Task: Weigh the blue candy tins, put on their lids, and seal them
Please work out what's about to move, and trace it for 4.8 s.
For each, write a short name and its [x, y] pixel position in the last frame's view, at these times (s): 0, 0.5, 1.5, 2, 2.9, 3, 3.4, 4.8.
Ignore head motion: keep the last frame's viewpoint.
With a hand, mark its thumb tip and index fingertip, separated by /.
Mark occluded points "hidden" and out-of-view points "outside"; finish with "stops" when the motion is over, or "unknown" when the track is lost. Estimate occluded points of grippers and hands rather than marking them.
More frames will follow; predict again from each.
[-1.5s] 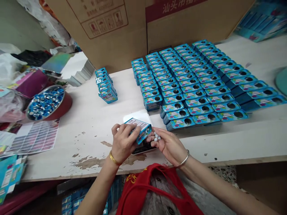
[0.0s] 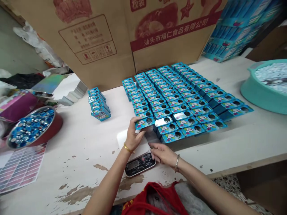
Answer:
blue candy tin: [101, 113] [101, 113] [120, 134] [121, 143] stops
handful of white candies: hidden hidden [156, 166] [163, 181] hidden hidden hidden hidden
left hand: [146, 128]/[141, 119] [147, 128]/[142, 119] [119, 136]/[116, 137] [106, 150]/[102, 146] [105, 160]/[106, 155] [105, 161]/[106, 156] [104, 162]/[105, 155] [102, 166]/[104, 165]
right hand: [148, 149]/[146, 148] [139, 149]/[138, 149] [150, 163]/[149, 160] [157, 176]/[156, 169] [121, 140]/[120, 143] [121, 140]/[120, 142] [119, 139]/[117, 137] unknown

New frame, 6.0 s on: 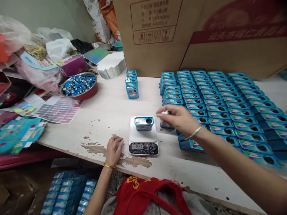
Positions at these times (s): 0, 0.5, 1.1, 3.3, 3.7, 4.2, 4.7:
blue candy tin: [132, 92] [132, 92] [132, 92] [132, 88] [147, 122] [142, 123] [142, 123]
left hand: [122, 141]/[123, 140] [122, 141]/[123, 139] [123, 141]/[124, 139] [133, 92]/[134, 93] [146, 122]/[147, 120] [124, 123]/[122, 119] [125, 132]/[125, 127]
right hand: [159, 114]/[159, 114] [148, 120]/[146, 121] [159, 123]/[160, 121] [163, 144]/[161, 152] [166, 152]/[162, 152] [165, 159]/[163, 160] [158, 132]/[157, 133]

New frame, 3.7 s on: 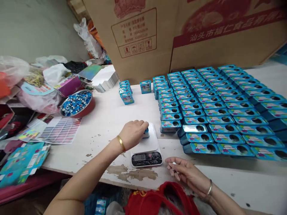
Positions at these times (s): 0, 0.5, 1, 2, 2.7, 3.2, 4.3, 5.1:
left hand: [144, 133]/[144, 131] [123, 137]/[121, 132] [125, 146]/[125, 141] [123, 147]/[124, 143] [123, 147]/[123, 145] [124, 147]/[124, 145] [138, 138]/[135, 127] [139, 142]/[131, 126]
right hand: [168, 163]/[166, 162] [169, 171]/[168, 171] [155, 144]/[156, 143] [154, 132]/[156, 131] [138, 130]/[138, 127] [163, 150]/[164, 148] [140, 127]/[143, 134] [168, 148]/[168, 151]

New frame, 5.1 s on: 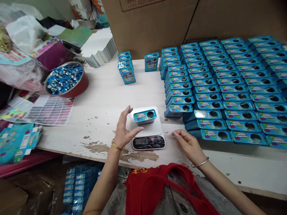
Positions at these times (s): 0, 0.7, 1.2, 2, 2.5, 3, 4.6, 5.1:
blue candy tin: [145, 116] [142, 95] [147, 61] [152, 67] stops
blue candy tin: [128, 75] [128, 75] [128, 75] [146, 110] [145, 118] stops
left hand: [142, 127]/[133, 109] [144, 98]/[145, 90] [149, 62]/[148, 52] [148, 111]/[144, 111] [130, 118]/[127, 116] [127, 130]/[126, 128] [122, 125]/[121, 121] [124, 125]/[123, 122]

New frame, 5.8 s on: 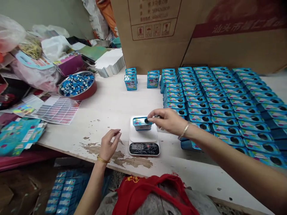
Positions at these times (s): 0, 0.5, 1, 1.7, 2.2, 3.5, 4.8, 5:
blue candy tin: [131, 82] [131, 82] [131, 82] [131, 82] [131, 82] [130, 82] [144, 123] [144, 123]
handful of white candies: [202, 112] [170, 130] [167, 128] [164, 126] hidden [169, 142] [171, 148] [168, 135]
left hand: [121, 134]/[122, 132] [120, 134]/[120, 132] [120, 134]/[120, 132] [120, 134]/[121, 132] [120, 133]/[120, 130] [132, 84]/[132, 84] [122, 136]/[121, 132] [123, 132]/[123, 127]
right hand: [147, 120]/[148, 122] [164, 123]/[163, 124] [149, 117]/[152, 120] [158, 119]/[156, 120] [151, 117]/[150, 121] [164, 131]/[160, 136] [163, 146]/[162, 146] [160, 134]/[159, 134]

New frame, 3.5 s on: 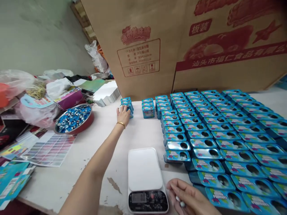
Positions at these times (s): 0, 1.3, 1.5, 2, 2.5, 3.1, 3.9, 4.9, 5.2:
blue candy tin: [127, 112] [145, 168] [145, 168] [145, 167] [147, 164] [143, 169] [143, 169] [143, 172] [143, 172]
handful of white candies: [181, 202] [185, 212] [177, 193] [150, 199] [142, 184] [180, 195] [168, 200] [174, 193] [181, 203]
left hand: [129, 114]/[130, 114] [121, 184]/[120, 176] [122, 180]/[122, 171] [139, 175]/[140, 166] [140, 171]/[139, 171] [129, 163]/[131, 156] [142, 177]/[144, 159] [152, 186]/[153, 164] [139, 172]/[137, 154]
right hand: [171, 184]/[168, 188] [173, 211]/[172, 204] [166, 194]/[166, 187] [144, 185]/[143, 190] [143, 174]/[139, 174] [176, 184]/[170, 181] [160, 182]/[155, 180] [166, 176]/[161, 175] [175, 192]/[170, 186]

